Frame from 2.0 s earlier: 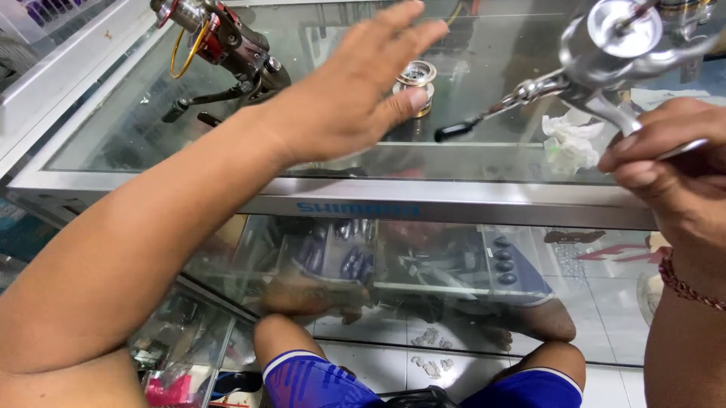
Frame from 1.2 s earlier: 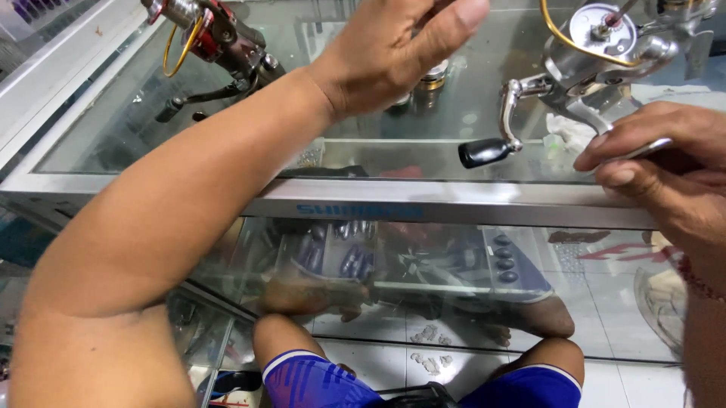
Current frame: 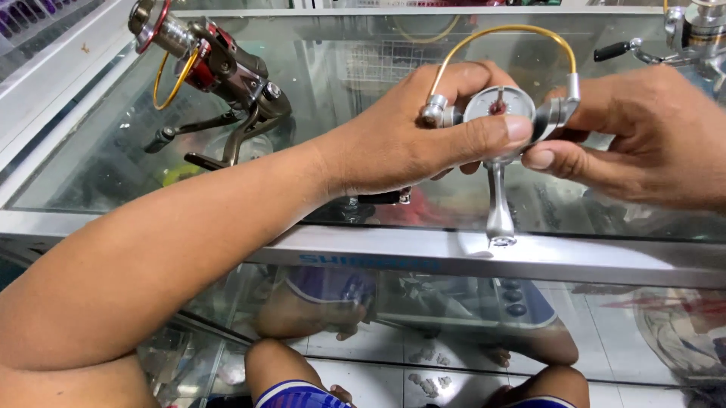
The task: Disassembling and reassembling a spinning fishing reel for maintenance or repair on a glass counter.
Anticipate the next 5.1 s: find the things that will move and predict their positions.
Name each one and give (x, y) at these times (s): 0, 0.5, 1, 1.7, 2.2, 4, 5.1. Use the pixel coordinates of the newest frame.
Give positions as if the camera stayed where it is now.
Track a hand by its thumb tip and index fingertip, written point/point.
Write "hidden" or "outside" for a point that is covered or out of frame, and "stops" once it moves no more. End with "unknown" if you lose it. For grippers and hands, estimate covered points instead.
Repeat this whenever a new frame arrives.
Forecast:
silver spinning reel with gold bail: (500, 127) (502, 155) (501, 150) (505, 132) (501, 137) (496, 126) (493, 124)
chrome crank handle with black knob: (391, 197) (394, 218) (395, 217) (400, 212) (399, 214) (407, 203) (404, 208)
small red washer and click gear: (498, 109) (503, 137) (500, 133) (503, 117) (498, 122) (495, 112) (491, 108)
left hand: (518, 131)/(514, 130) (522, 153)/(479, 169) (522, 147)/(493, 166) (526, 132)/(501, 148) (524, 133)/(480, 156) (516, 127)/(479, 149) (508, 118)/(477, 141)
right hand: (529, 160)/(533, 146) (523, 188)/(526, 184) (520, 188)/(528, 180) (536, 166)/(517, 153) (521, 182)/(515, 154) (607, 72)/(560, 36) (512, 163)/(502, 128)

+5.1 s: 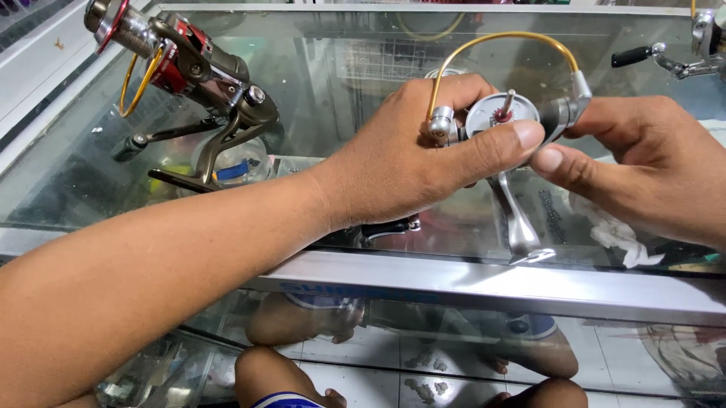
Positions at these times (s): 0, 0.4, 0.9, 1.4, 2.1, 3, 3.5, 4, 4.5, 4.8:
left hand: (527, 132)/(487, 155) (531, 140)/(484, 157) (532, 141)/(483, 160) (533, 140)/(486, 159) (526, 134)/(489, 161) (528, 129)/(502, 160) (525, 127)/(499, 159) (524, 132)/(497, 160) (530, 132)/(485, 165) (530, 138)/(486, 168)
right hand: (524, 177)/(513, 136) (525, 172)/(500, 131) (529, 174)/(512, 142) (526, 166)/(497, 135) (525, 161)/(492, 132) (534, 162)/(517, 129) (526, 164)/(522, 136) (527, 167)/(507, 126) (532, 166)/(500, 126) (529, 176)/(509, 146)

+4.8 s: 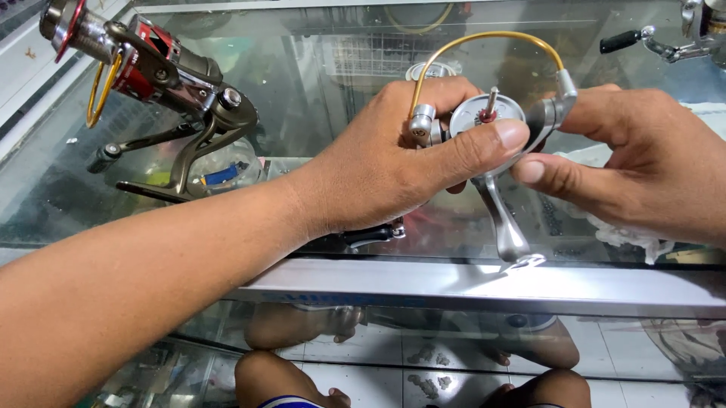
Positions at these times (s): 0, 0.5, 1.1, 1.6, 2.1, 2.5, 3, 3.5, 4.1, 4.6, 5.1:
left hand: (514, 135)/(471, 167) (514, 140)/(465, 169) (519, 141)/(472, 166) (514, 140)/(480, 162) (519, 141)/(487, 162) (516, 141)/(479, 160) (509, 132)/(496, 146) (504, 132)/(497, 149) (515, 133)/(467, 152) (522, 131)/(492, 156) (514, 135)/(488, 156)
right hand: (519, 172)/(498, 140) (520, 174)/(492, 135) (517, 183)/(511, 146) (519, 175)/(508, 147) (521, 168)/(485, 135) (521, 170)/(513, 144) (527, 166)/(525, 118) (533, 144)/(502, 124) (522, 154)/(508, 125) (522, 154)/(510, 165) (525, 164)/(511, 131)

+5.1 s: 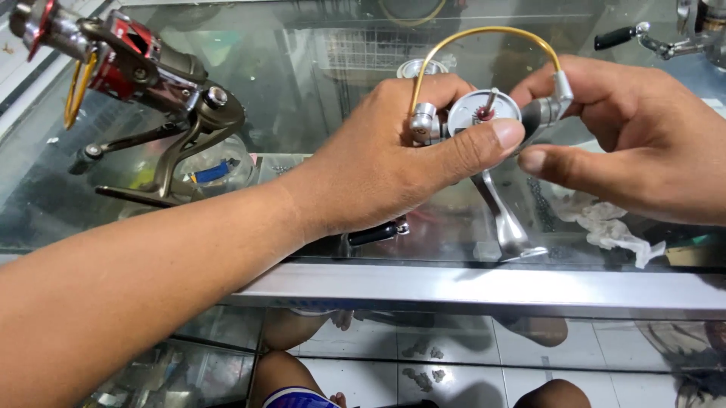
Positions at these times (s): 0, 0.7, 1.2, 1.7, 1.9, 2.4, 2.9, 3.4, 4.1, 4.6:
left hand: (511, 133)/(484, 154) (509, 143)/(483, 154) (499, 142)/(452, 164) (498, 142)/(467, 161) (498, 144)/(473, 160) (501, 139)/(458, 160) (502, 139)/(462, 160) (502, 143)/(463, 161) (503, 148)/(462, 167) (512, 150)/(461, 170)
right hand: (522, 160)/(507, 126) (520, 161)/(509, 132) (505, 173)/(506, 145) (509, 171)/(499, 140) (515, 164)/(501, 140) (508, 176)/(506, 145) (513, 163)/(495, 141) (508, 175)/(499, 134) (504, 169)/(514, 134) (509, 170)/(499, 134)

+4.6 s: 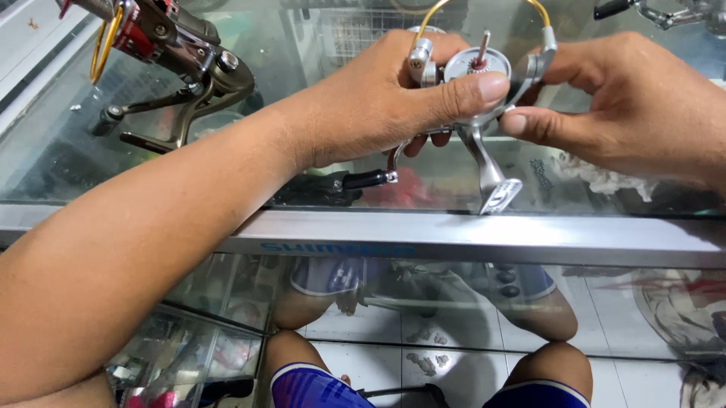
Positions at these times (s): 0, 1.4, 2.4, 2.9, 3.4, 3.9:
chrome crank handle with black knob: (389, 167) (396, 153) (390, 156) (390, 169) stops
small chrome handle screw cap: hidden hidden (515, 134) (515, 134) (506, 133) (496, 139)
left hand: (500, 86)/(455, 116) (499, 85)/(455, 110) (493, 89)/(440, 109) (494, 142)/(479, 113) (495, 133)/(474, 116) (494, 135)/(477, 115)
right hand: (503, 126)/(495, 95) (505, 119)/(516, 48) (535, 102)/(529, 88) (580, 90)/(600, 75) (522, 138)/(514, 115) (509, 149)/(503, 126)

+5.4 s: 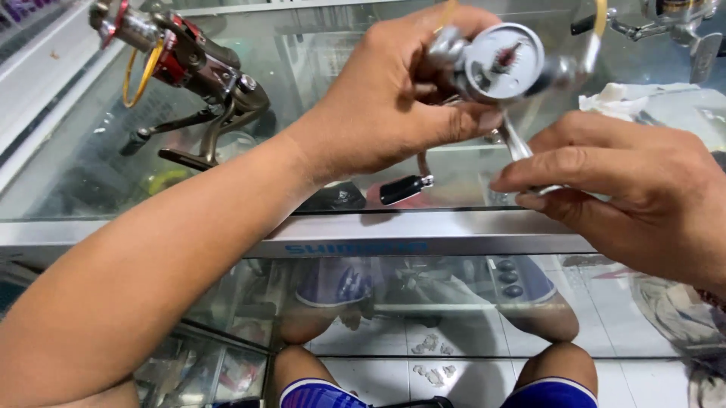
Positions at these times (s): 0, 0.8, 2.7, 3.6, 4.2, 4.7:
silver spinning reel with gold bail: (504, 73) (528, 71) (472, 75) (457, 79) (438, 40) (434, 43)
chrome crank handle with black knob: (422, 170) (389, 169) (357, 180) stops
small red washer and click gear: (505, 57) (531, 47) (479, 74) hidden hidden (445, 155)
left hand: (498, 121)/(495, 61) (407, 138)/(412, 133) (490, 95)/(482, 60) (483, 96)/(464, 72) (459, 53)/(415, 61) (459, 58)/(417, 65)
right hand: (523, 204)/(498, 184) (534, 184)/(524, 180) (519, 102)/(511, 44) (482, 74)/(472, 73) (452, 162)/(438, 160) (451, 164)/(432, 157)

